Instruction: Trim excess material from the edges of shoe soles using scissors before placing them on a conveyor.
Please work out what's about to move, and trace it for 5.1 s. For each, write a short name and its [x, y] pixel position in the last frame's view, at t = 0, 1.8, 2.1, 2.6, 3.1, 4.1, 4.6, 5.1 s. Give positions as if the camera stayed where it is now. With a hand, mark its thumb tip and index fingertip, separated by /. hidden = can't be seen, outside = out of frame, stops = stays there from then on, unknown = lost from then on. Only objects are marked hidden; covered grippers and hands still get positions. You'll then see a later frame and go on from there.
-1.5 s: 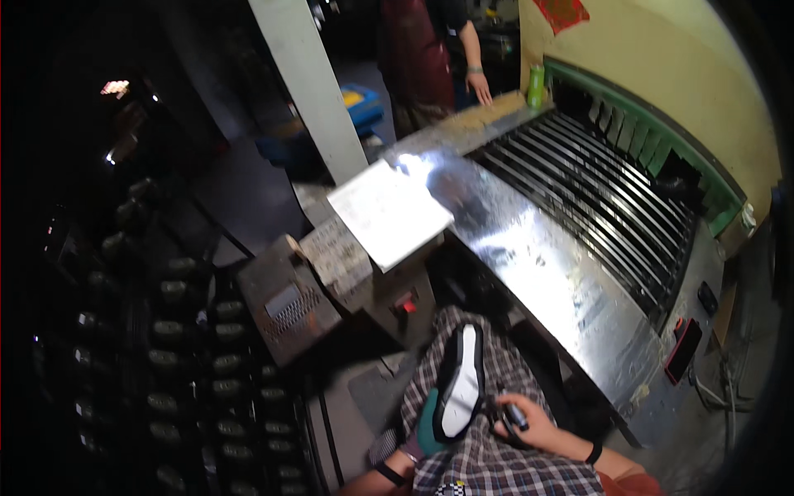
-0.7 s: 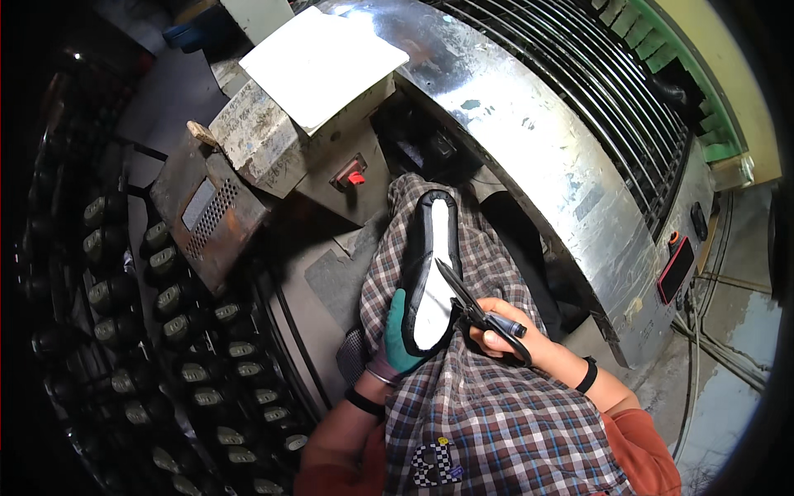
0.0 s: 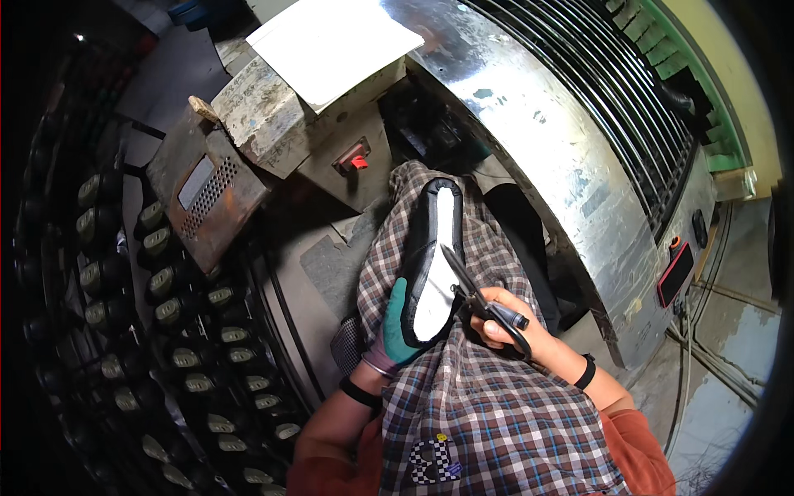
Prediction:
black-handled scissors: [479, 303] [460, 304] [510, 252] [492, 239] [491, 280] [608, 192] [537, 213] [626, 186]
silver pen: [507, 315] [494, 300] [526, 278] [515, 282] [505, 284] [619, 200] [568, 226] [631, 204]
black shoe on green last: [435, 263] [425, 266] [431, 264] [464, 294] [444, 280] [316, 301] stops
left hand: [399, 282]/[434, 275] [428, 316]/[419, 272] [400, 293]/[423, 281] [400, 320]/[426, 262] [421, 305]/[411, 269] [300, 303]/[307, 284] [306, 300]/[301, 290] [309, 299]/[311, 290]
right hand: [486, 330]/[474, 298] [498, 320]/[473, 293] [499, 280]/[509, 248] [514, 256]/[481, 259] [482, 297]/[485, 276] [582, 206]/[599, 169] [561, 236]/[564, 201] [611, 200]/[627, 176]

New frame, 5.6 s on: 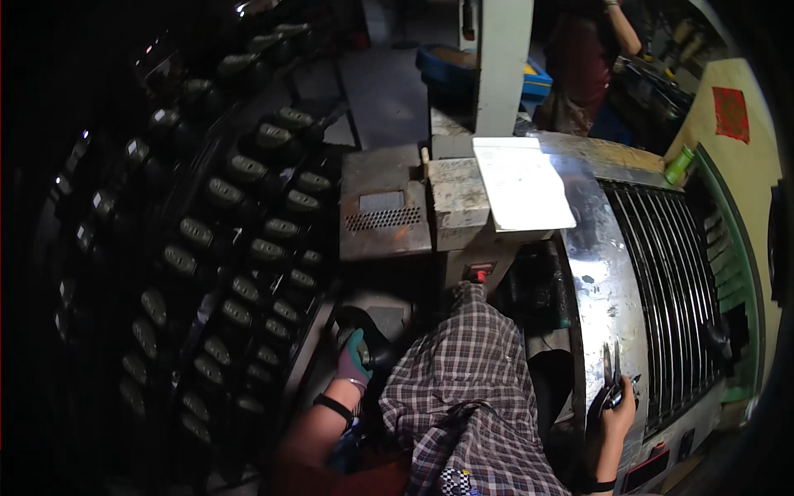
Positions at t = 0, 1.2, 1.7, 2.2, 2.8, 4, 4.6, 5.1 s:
black-handled scissors: [610, 388] hidden [615, 433] [590, 465] [559, 470] [582, 451] [498, 406] [495, 401]
silver pen: [620, 394] hidden [618, 443] [590, 479] hidden [582, 468] [514, 425] [510, 422]
black shoe on green last: [717, 339] [717, 339] [717, 339] [717, 339] [717, 339] [504, 370] [478, 371] [481, 371]
left hand: [360, 330]/[365, 332] [373, 353]/[370, 351] [395, 327]/[395, 317] [592, 346]/[607, 323] [691, 353]/[711, 319] [467, 366]/[482, 384] [446, 375]/[471, 381] [445, 376]/[470, 382]
right hand: [611, 397]/[625, 378] [634, 426]/[647, 410] [607, 430]/[624, 419] [575, 481]/[597, 471] [545, 489]/[568, 474] [567, 463]/[591, 451] [492, 425]/[491, 405] [488, 419]/[489, 399]

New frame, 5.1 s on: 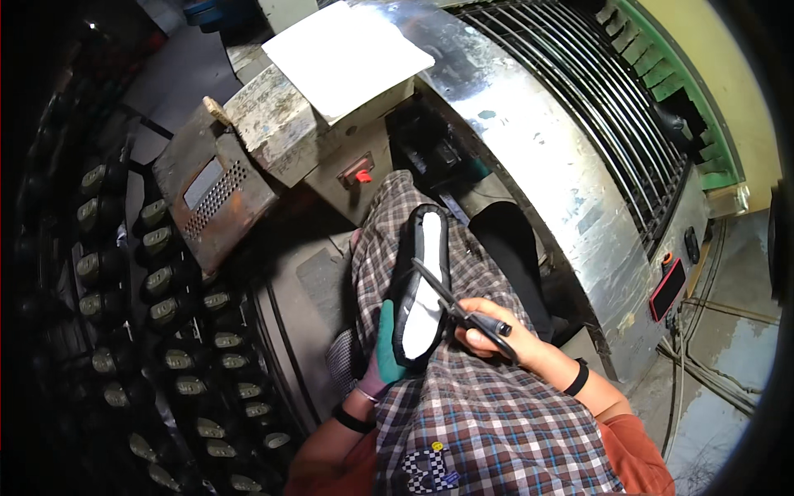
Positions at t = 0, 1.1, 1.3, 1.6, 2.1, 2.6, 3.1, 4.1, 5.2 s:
black-handled scissors: [459, 310] [467, 311] [469, 322] [460, 328] [449, 315] [476, 299] [410, 287] [475, 260] [613, 298]
silver pen: [491, 324] [497, 303] [492, 322] [494, 320] [471, 321] [493, 307] [433, 293] [482, 257] [622, 318]
black shoe on green last: [422, 285] [416, 295] [417, 296] [412, 291] [407, 297] [425, 316] [333, 317] [264, 317] [264, 317]
left hand: [390, 310]/[421, 298] [386, 306]/[423, 298] [386, 309]/[420, 298] [385, 305]/[422, 294] [388, 318]/[416, 295] [398, 331]/[372, 293] [333, 334]/[346, 308] [333, 404]/[333, 401] [519, 161]/[521, 120]
right hand: [464, 336]/[452, 311] [515, 324]/[482, 301] [482, 339]/[472, 310] [508, 339]/[475, 318] [458, 331]/[454, 301] [473, 308]/[469, 286] [410, 315]/[407, 278] [470, 268]/[464, 232] [608, 321]/[626, 303]

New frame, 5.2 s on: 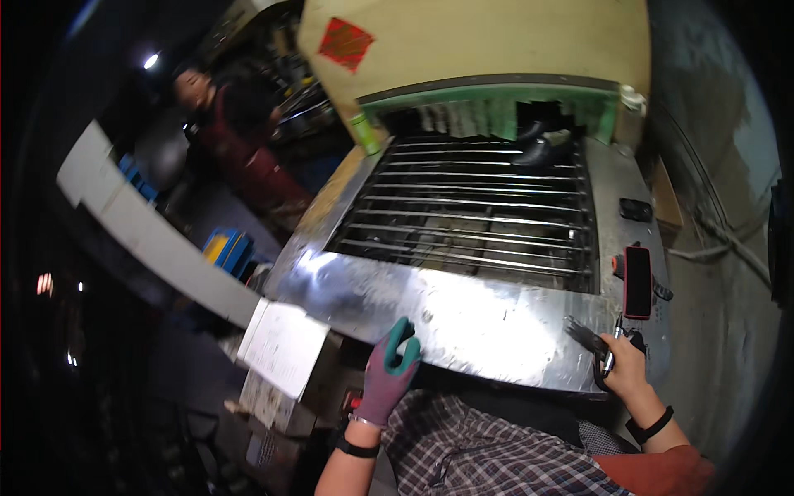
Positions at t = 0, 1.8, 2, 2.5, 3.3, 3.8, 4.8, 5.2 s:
black-handled scissors: [592, 343] [524, 399] [476, 431] [445, 461] [442, 457] [460, 453] [446, 446] [462, 379]
silver pen: [613, 347] [546, 400] [499, 428] [468, 455] [463, 453] [480, 436] [461, 444] [447, 448]
black shoe on green last: [541, 150] [409, 440] [422, 450] [429, 446] [427, 449] [425, 449] [418, 453] [451, 453]
left hand: [416, 349]/[402, 321] [426, 477]/[436, 465] [438, 484]/[443, 468] [450, 490]/[450, 474] [448, 490]/[451, 471] [450, 491]/[452, 475] [446, 492]/[448, 472] [423, 481]/[397, 462]
right hand: [603, 360]/[606, 336] [529, 418]/[520, 391] [486, 449]/[472, 426] [454, 473]/[445, 461] [454, 471]/[444, 457] [502, 438]/[463, 442] [451, 457]/[438, 437] [472, 399]/[462, 408]

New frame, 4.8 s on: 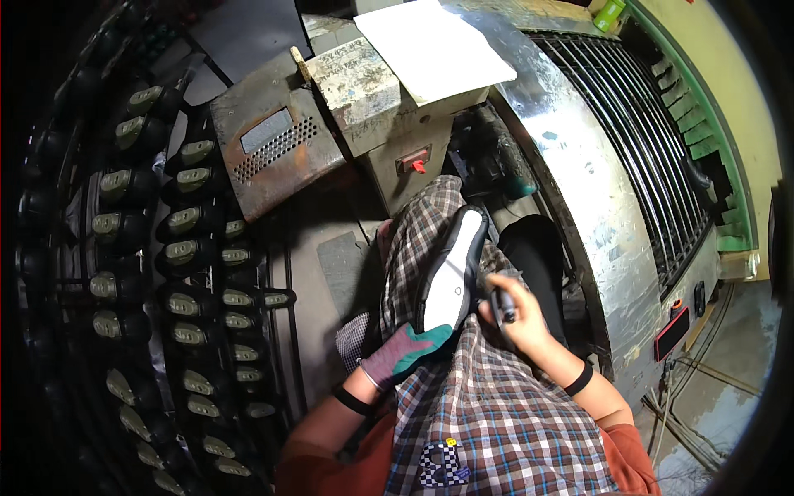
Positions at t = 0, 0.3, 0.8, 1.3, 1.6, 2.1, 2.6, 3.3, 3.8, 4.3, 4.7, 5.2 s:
black-handled scissors: [489, 293] [551, 244] [453, 275] [507, 262] [527, 267] [537, 270] [547, 274] [552, 272] [547, 277] [610, 301] [622, 324] [590, 334]
silver pen: [505, 304] [495, 297] [478, 287] [523, 272] hidden hidden hidden hidden hidden hidden [629, 341] [598, 351]
black shoe on green last: [452, 275] [493, 304] [415, 301] [320, 294] [311, 278] hidden hidden hidden hidden hidden hidden hidden
left hand: [435, 341]/[443, 319] [414, 309]/[408, 266] [403, 307]/[419, 289] [312, 293]/[318, 287] [290, 284]/[286, 287] [291, 261]/[286, 263] [314, 301]/[305, 306] [285, 297]/[286, 300] [274, 284]/[270, 284] [381, 253]/[373, 239] [563, 208]/[576, 184] [665, 185]/[675, 155]
right hand: [481, 308]/[491, 276] [544, 270]/[517, 268] [452, 301]/[446, 270] [496, 277]/[502, 256] [516, 285]/[521, 259] [546, 269]/[553, 244] [536, 277]/[540, 250] [553, 259]/[554, 254] [544, 288]/[546, 256] [609, 304]/[624, 283] [616, 343]/[634, 329] [581, 365]/[595, 346]

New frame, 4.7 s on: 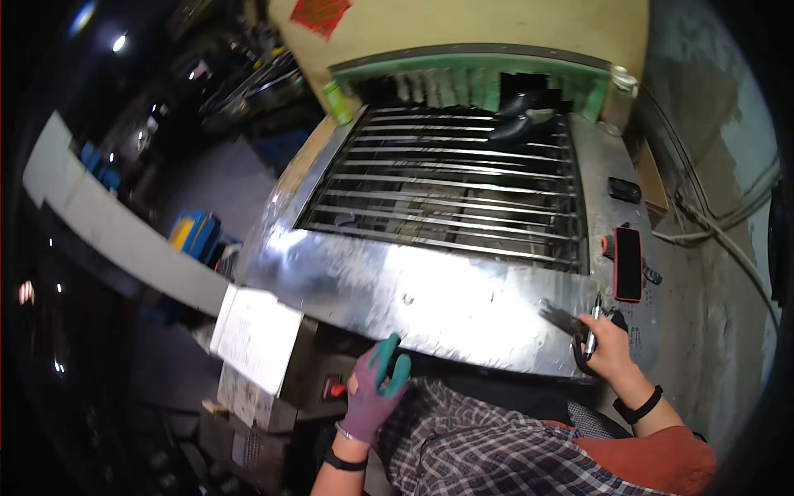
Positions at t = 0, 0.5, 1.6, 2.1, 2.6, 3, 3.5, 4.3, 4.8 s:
black-handled scissors: [572, 327] [555, 362] [564, 341] [434, 447] [425, 446] [426, 446] [426, 451] [432, 444] [440, 442]
silver pen: [593, 329] [580, 359] [582, 339] [459, 439] [450, 440] [449, 439] [450, 445] [453, 441] [459, 428]
black shoe on green last: [521, 126] [521, 126] [394, 380] [391, 457] [396, 449] [397, 449] [398, 448] [398, 450] [389, 457]
left hand: [406, 363]/[394, 341] [496, 174]/[477, 139] [397, 425]/[405, 407] [386, 471]/[425, 450] [392, 466]/[426, 446] [396, 465]/[424, 444] [398, 464]/[425, 443] [394, 467]/[423, 445] [387, 468]/[419, 445]
right hand: [584, 343]/[585, 319] [573, 387]/[568, 365] [568, 355]/[570, 329] [447, 457]/[431, 449] [435, 457]/[425, 448] [434, 455]/[425, 446] [436, 463]/[427, 452] [445, 461]/[429, 441] [478, 432]/[440, 433]

